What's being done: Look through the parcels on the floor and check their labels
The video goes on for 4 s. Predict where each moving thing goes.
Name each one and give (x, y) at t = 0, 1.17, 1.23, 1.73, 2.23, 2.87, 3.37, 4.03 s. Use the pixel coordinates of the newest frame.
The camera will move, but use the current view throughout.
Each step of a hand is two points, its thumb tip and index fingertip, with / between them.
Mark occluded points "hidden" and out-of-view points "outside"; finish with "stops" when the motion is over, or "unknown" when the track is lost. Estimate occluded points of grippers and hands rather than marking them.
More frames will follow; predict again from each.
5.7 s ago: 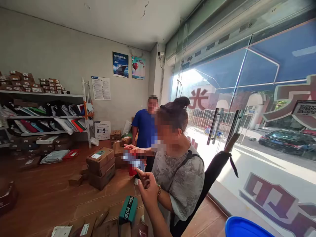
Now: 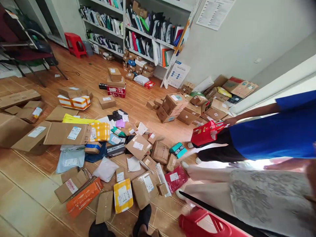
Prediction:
white poly mailer: (133, 164) (129, 162) (130, 161) (127, 177) (123, 182) (118, 189) (115, 179) (127, 186)
white bubble mailer with blue logo: hidden hidden hidden (145, 164) (138, 167) (128, 188) (136, 176) (135, 174)

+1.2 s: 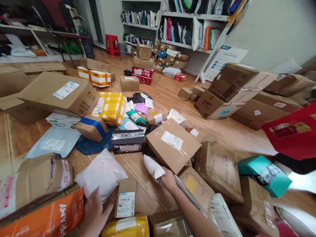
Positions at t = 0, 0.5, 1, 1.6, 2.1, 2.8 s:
white poly mailer: (154, 167) outside outside outside (88, 228) outside
white bubble mailer with blue logo: hidden (182, 188) (168, 191) outside (164, 221) (161, 213)
left hand: (110, 198)/(97, 188) (129, 210)/(131, 203) unknown
right hand: (159, 178)/(156, 174) (188, 200)/(188, 199) (183, 222)/(180, 222) outside/(148, 208) (167, 227)/(163, 214) (167, 229)/(166, 216)

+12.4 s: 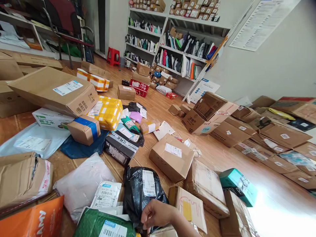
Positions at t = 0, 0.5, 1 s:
right hand: (139, 234)/(143, 228) (140, 153)/(141, 149) (136, 146)/(137, 147)

